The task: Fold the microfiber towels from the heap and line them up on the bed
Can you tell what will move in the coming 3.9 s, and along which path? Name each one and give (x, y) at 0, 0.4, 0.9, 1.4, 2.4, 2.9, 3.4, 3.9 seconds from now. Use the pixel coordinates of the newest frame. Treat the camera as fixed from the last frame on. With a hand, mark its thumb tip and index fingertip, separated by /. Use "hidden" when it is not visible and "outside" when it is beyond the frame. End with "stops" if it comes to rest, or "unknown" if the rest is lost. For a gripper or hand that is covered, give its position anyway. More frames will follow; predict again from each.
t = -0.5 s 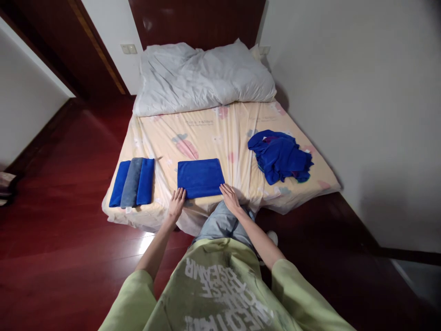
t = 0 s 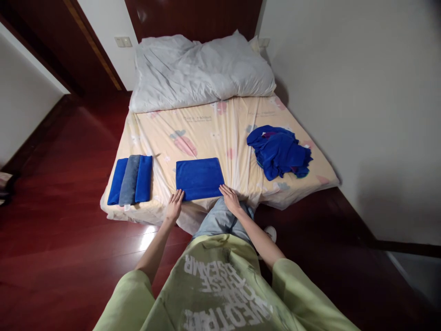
left hand: (178, 202)/(185, 191) (177, 202)/(184, 190) (175, 200)/(181, 189) (177, 194)/(179, 189) (177, 190)/(177, 192) (176, 190)/(177, 193) (177, 190)/(176, 192) (177, 191)/(175, 190)
right hand: (227, 196)/(218, 187) (226, 195)/(218, 186) (226, 194)/(219, 185) (227, 192)/(222, 184) (225, 184)/(224, 187) (224, 184)/(224, 187) (224, 183)/(224, 186) (225, 183)/(226, 183)

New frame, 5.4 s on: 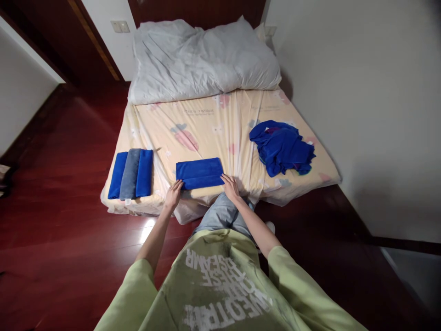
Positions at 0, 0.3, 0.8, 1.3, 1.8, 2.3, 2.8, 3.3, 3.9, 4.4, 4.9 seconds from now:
left hand: (179, 191)/(185, 182) (177, 193)/(184, 185) (176, 192)/(178, 185) (176, 187)/(176, 188) (177, 188)/(176, 190) (177, 190)/(176, 191) (177, 189)/(175, 186) (179, 193)/(182, 183) stops

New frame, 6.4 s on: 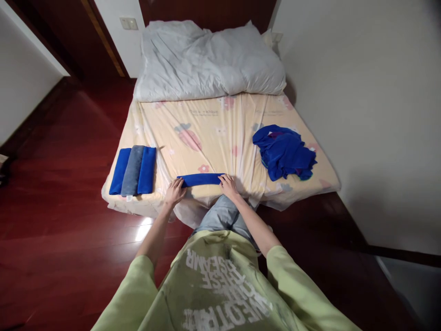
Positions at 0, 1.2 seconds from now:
blue microfiber towel: (201, 179) (192, 193)
left hand: (185, 187)/(185, 180) (179, 220)/(187, 213)
right hand: (221, 182)/(217, 177) (208, 174)/(202, 175)

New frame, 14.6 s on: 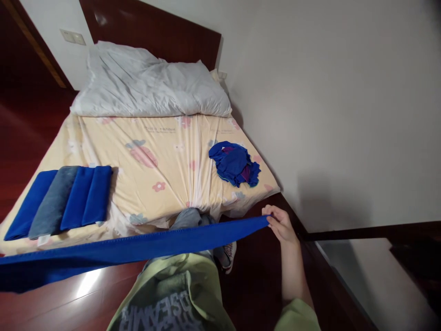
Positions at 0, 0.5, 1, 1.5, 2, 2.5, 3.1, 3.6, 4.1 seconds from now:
blue microfiber towel: (117, 251) (168, 211) (175, 191) (173, 201) (173, 188) (175, 176) (174, 178) (176, 190) (177, 192)
right hand: (266, 216)/(267, 217) (258, 185)/(260, 184) (265, 177)/(268, 177) (261, 175)/(263, 175) (260, 173)/(262, 173) (249, 144)/(252, 151) (232, 180)/(236, 182) (234, 195)/(235, 197) unknown

